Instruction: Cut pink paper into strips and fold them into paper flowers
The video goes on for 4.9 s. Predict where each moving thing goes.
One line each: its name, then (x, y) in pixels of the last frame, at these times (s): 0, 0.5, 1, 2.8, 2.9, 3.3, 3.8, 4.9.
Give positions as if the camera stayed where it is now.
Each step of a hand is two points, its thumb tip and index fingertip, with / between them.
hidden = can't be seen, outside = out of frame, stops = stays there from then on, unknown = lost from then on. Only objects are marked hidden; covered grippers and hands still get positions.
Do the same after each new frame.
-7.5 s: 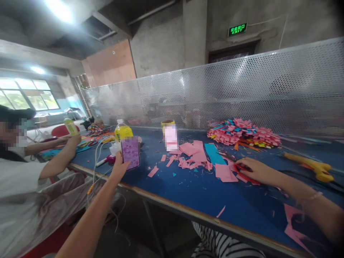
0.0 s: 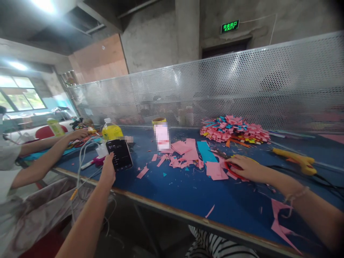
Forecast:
pink smartphone: (119, 154) (120, 154) (119, 155) (128, 162) stops
pink paper piece: (216, 170) (216, 170) (216, 170) (220, 164) (221, 164) (221, 163) (217, 158) (223, 156)
red-handled scissors: (227, 165) (228, 165) (228, 164) hidden (233, 157) (235, 158) hidden (240, 163)
left hand: (115, 153)/(118, 152) (112, 152)/(118, 151) (107, 142)/(125, 144) (221, 176)/(219, 165) (225, 174)/(220, 166) (224, 168)/(217, 169) (216, 147)/(216, 153) (222, 158)/(215, 160)

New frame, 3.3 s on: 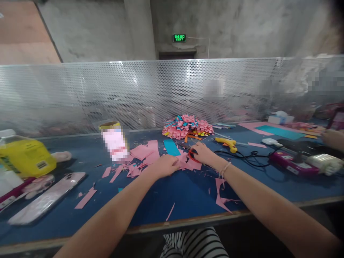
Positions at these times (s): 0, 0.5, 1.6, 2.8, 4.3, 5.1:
pink paper piece: (182, 161) (178, 157) (182, 154) (180, 150) (180, 150) (176, 150)
left hand: (183, 166)/(178, 169) (173, 148)/(175, 153) (180, 158)/(175, 161) (179, 150)/(178, 151) (176, 146)/(177, 149) (174, 145)/(175, 148)
right hand: (194, 153)/(191, 151) (185, 157)/(184, 157) (187, 147)/(186, 141) (188, 148)/(184, 140) (186, 149)/(178, 142) (183, 154)/(172, 146)

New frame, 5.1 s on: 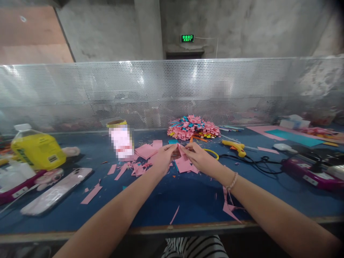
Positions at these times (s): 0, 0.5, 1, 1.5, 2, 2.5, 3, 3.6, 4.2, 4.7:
pink paper piece: (181, 150) (182, 150) (188, 156) (188, 157) (189, 155) (189, 154) (189, 154) (188, 153) stops
left hand: (179, 145)/(181, 148) (183, 149)/(184, 149) (186, 157)/(188, 158) (185, 156)/(188, 154) (188, 153)/(187, 152) (187, 152)/(188, 151) (187, 153)/(190, 152) (186, 152)/(188, 151) (187, 153)/(187, 152) (185, 152)/(184, 151)
right hand: (189, 156)/(178, 147) (189, 157)/(180, 148) (189, 152)/(186, 152) (189, 151)/(189, 150) (191, 148)/(191, 147) (192, 147)/(192, 147) (193, 146)/(193, 146) (193, 145)/(193, 147) (191, 148)/(192, 150) (186, 154)/(191, 155)

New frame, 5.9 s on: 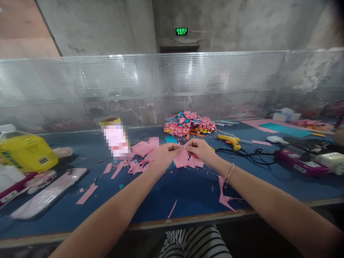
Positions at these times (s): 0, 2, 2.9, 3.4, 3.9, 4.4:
left hand: (183, 149)/(183, 149) (72, 184)/(73, 177) (74, 181)/(76, 177) (75, 179)/(75, 176) (83, 172)/(86, 168) (185, 147)/(183, 149)
right hand: (184, 148)/(187, 149) (186, 153)/(190, 156) (188, 151)/(190, 152) (187, 150)/(185, 146) stops

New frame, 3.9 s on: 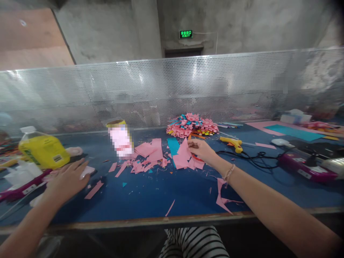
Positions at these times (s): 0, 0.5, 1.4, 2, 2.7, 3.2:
left hand: (90, 169)/(93, 165) (185, 148)/(183, 150) (185, 156)/(186, 157) (179, 146)/(179, 146) (184, 150)/(183, 153) (177, 149)/(176, 148)
right hand: (188, 150)/(184, 145) (186, 149)/(185, 146) (187, 148)/(190, 151) (192, 150)/(182, 148) (193, 150)/(186, 150) (197, 154)/(200, 150)

